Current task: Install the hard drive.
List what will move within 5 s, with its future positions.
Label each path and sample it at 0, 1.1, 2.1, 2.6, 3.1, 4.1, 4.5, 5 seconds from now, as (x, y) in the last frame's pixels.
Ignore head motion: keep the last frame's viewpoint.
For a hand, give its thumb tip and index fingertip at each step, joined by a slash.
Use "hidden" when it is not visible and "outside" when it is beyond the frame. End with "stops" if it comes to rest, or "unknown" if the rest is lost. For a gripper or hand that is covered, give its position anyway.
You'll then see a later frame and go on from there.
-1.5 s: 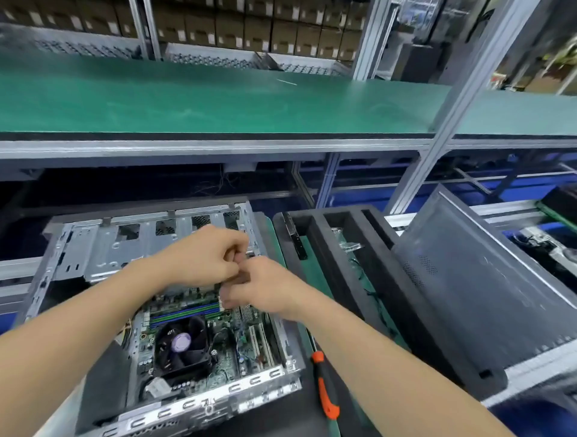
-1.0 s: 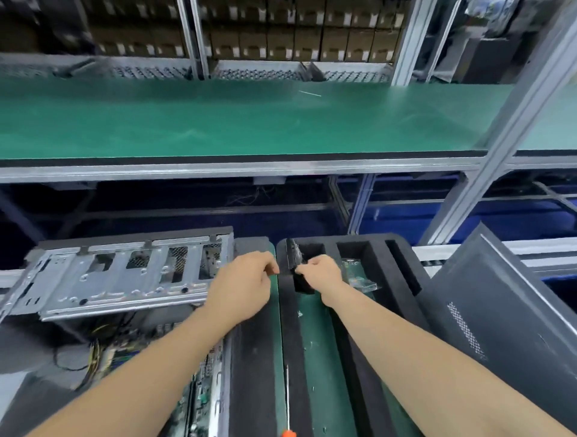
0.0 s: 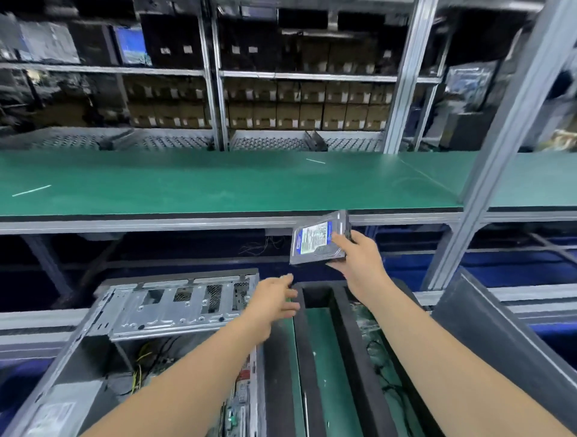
hard drive: (320, 238) (191, 364) (216, 362) (228, 343) (227, 335) (212, 332) stops
left hand: (292, 278)/(294, 285) (183, 353)/(200, 358) (202, 351)/(211, 357) (204, 340)/(213, 338) (209, 339)/(213, 332) (259, 314)/(261, 314) (328, 334)/(330, 334) (312, 398)/(328, 392)
right hand: (332, 238)/(330, 236) (198, 392)/(200, 369) (215, 376)/(220, 370) (223, 355)/(227, 353) (226, 342)/(241, 337) (286, 314)/(281, 312) (343, 328)/(337, 326) outside

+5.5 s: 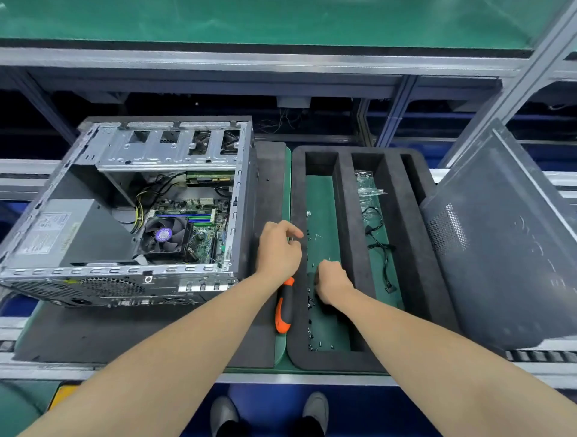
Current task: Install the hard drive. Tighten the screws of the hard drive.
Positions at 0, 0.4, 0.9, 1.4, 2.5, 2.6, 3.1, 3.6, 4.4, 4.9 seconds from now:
orange and black screwdriver: (286, 296) (286, 296) (286, 296) (292, 249) (141, 164) (139, 163) (160, 190) (188, 147) (156, 63) (143, 66)
left hand: (286, 242)/(300, 235) (305, 205)/(307, 206) (267, 173)/(267, 168) (234, 171)/(236, 168) (111, 136)/(114, 135) (112, 136)/(116, 135) (122, 144)/(125, 151) (163, 138)/(168, 143) (159, 143)/(192, 142) (154, 148)/(150, 138)
right hand: (329, 283)/(324, 280) (309, 204)/(311, 196) (274, 240)/(294, 236) (298, 226)/(298, 220) (153, 165)/(143, 157) (155, 165)/(144, 156) (163, 200)/(151, 172) (195, 155)/(188, 145) (157, 51)/(176, 63) (145, 58)/(137, 37)

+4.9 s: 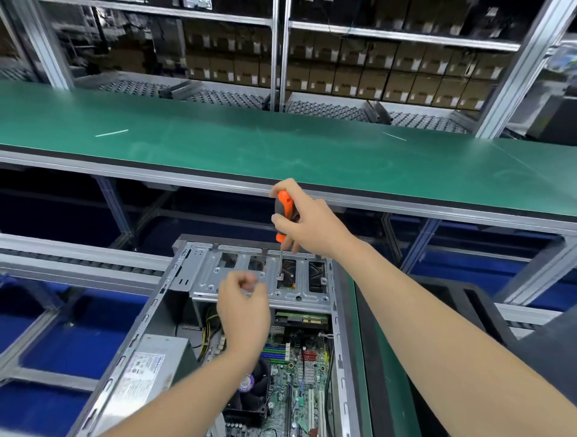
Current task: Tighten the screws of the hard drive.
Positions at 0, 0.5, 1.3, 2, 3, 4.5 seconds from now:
left hand: (256, 288)/(256, 279) (283, 285)/(280, 288) (285, 287)/(283, 286) (284, 288)/(282, 288) (287, 290)/(288, 290) (282, 289)/(281, 289)
right hand: (276, 215)/(275, 200) (273, 216)/(272, 208) (266, 212)/(273, 204) (266, 208)/(282, 205) (275, 214)/(277, 206) (274, 210)/(282, 207)

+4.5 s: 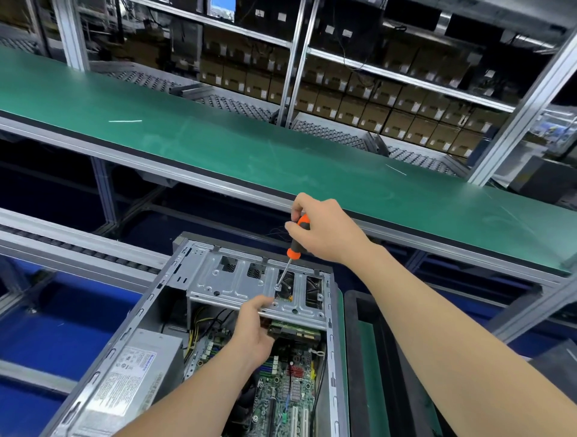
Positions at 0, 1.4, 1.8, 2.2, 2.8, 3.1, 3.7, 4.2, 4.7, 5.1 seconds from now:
orange and black screwdriver: (295, 250) hidden hidden (336, 296) (436, 406) outside outside outside outside outside
left hand: (280, 301)/(278, 300) (281, 302)/(287, 300) (281, 305)/(285, 303) (281, 304)/(283, 302) (334, 342)/(334, 336) (430, 425)/(447, 423) outside outside outside outside
right hand: (288, 222)/(296, 220) (278, 282)/(279, 279) (281, 281)/(282, 283) (302, 270)/(304, 278) (394, 367)/(392, 359) (411, 430)/(416, 436) outside outside outside outside

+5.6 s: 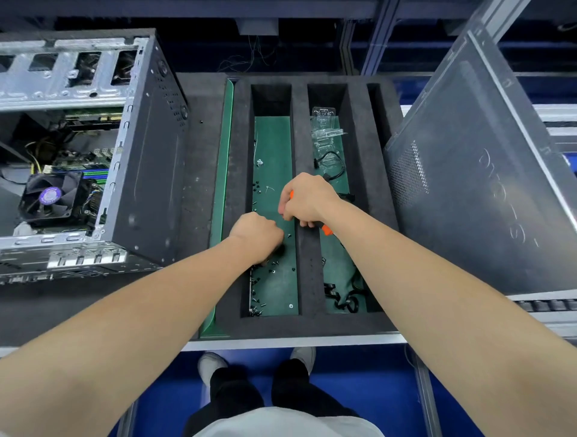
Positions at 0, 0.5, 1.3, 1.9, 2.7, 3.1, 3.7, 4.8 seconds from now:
hard drive: (94, 120) (94, 120) (94, 120) (94, 120) (94, 120) (94, 120) (94, 120) (113, 120)
orange and black screwdriver: (325, 229) (325, 227) (317, 156) outside outside outside outside outside
left hand: (260, 255)/(263, 251) (271, 254)/(271, 251) (283, 182)/(279, 185) (101, 46)/(111, 46) outside/(3, 55) outside (14, 76)/(66, 61) (75, 81)/(103, 95)
right hand: (292, 216)/(284, 216) (291, 215)/(283, 214) (311, 99)/(299, 105) outside outside outside outside outside

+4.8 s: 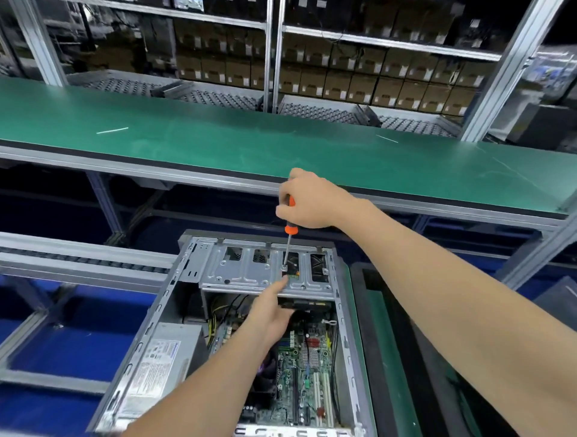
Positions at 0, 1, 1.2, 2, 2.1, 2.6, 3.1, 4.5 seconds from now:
right hand: (277, 206)/(286, 206) (274, 198)/(281, 192) (278, 200)/(288, 201) (274, 205)/(279, 196) (269, 197)/(284, 192) (273, 204)/(285, 191) (272, 201)/(302, 200) (275, 207)/(280, 206)

